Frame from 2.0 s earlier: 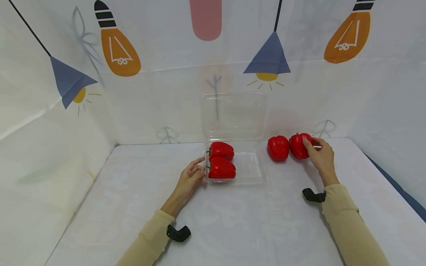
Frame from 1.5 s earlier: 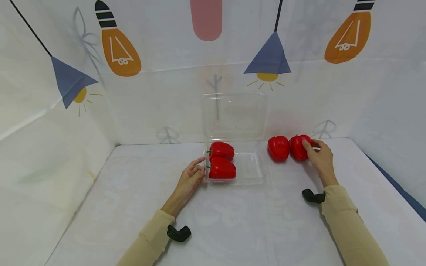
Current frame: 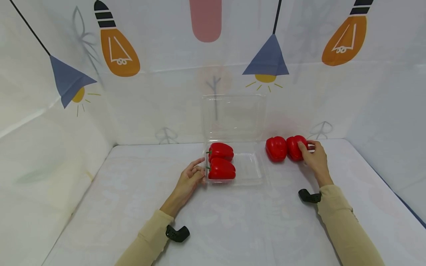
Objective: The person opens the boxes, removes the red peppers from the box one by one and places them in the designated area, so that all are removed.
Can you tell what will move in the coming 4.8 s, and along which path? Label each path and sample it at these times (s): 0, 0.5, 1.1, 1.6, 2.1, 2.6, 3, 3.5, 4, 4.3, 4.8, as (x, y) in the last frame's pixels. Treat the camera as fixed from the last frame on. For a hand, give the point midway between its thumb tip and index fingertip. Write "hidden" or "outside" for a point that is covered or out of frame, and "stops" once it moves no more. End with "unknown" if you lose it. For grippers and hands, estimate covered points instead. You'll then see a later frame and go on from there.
right hand: (309, 143) (310, 141) (313, 137) (305, 131) (282, 140) (259, 153) (247, 158) (234, 163) (224, 168) (219, 169) (217, 169)

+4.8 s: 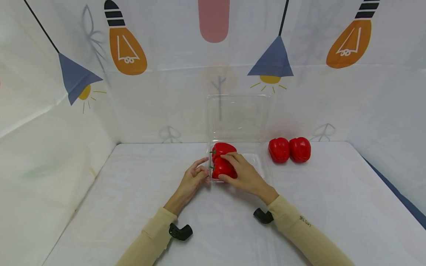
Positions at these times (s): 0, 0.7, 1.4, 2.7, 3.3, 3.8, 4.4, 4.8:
red bell pepper: (225, 168) (226, 167) (227, 167) (232, 163) (237, 162) (244, 160) (254, 157) (261, 154)
right hand: (221, 169) (222, 167) (224, 164) (232, 159) (239, 157) (247, 154) (260, 150) (268, 148)

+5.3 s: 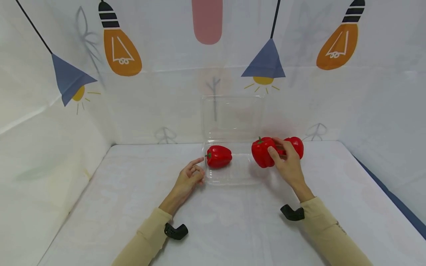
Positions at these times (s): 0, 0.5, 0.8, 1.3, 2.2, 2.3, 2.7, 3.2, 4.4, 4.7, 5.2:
red bell pepper: (264, 152) (270, 152) (273, 153) (276, 155) (279, 164) (279, 165) (279, 167) stops
right hand: (274, 145) (282, 145) (285, 145) (288, 148) (290, 156) (290, 156) (290, 158) (291, 159) (292, 159) stops

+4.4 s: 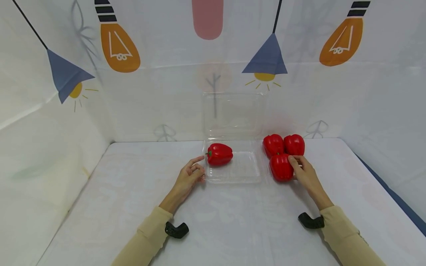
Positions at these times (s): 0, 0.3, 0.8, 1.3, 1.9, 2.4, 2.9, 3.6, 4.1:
right hand: (294, 158) (294, 158) (295, 155) (293, 155) (288, 155) (279, 156) (267, 157) (248, 161) (236, 160)

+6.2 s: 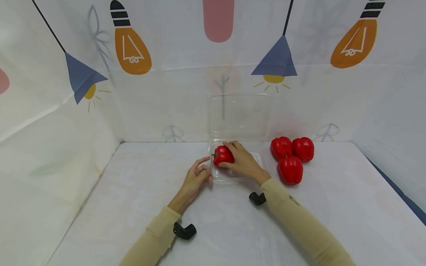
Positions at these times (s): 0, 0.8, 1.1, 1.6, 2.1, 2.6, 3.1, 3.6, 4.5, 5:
red bell pepper: (225, 156) (228, 158) (232, 158) (241, 160) (247, 159) (252, 159) (258, 159) (263, 160) (272, 158) (280, 156)
right hand: (221, 155) (226, 157) (229, 157) (239, 160) (246, 158) (250, 158) (257, 158) (262, 158) (276, 155) (286, 153)

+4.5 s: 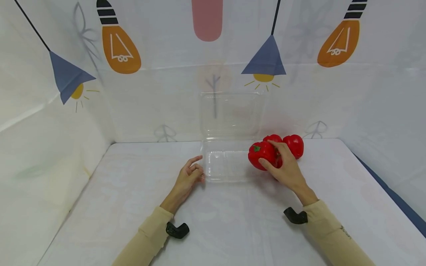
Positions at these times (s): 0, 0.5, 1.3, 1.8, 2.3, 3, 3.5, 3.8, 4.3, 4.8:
red bell pepper: (263, 156) (271, 154) (281, 154) (289, 153) (295, 153) (303, 154) (304, 157) (306, 159) (306, 163) (306, 166)
right hand: (267, 152) (277, 150) (288, 147) (296, 145) (302, 144) (312, 146) (315, 148) (315, 150) (313, 154) (311, 158)

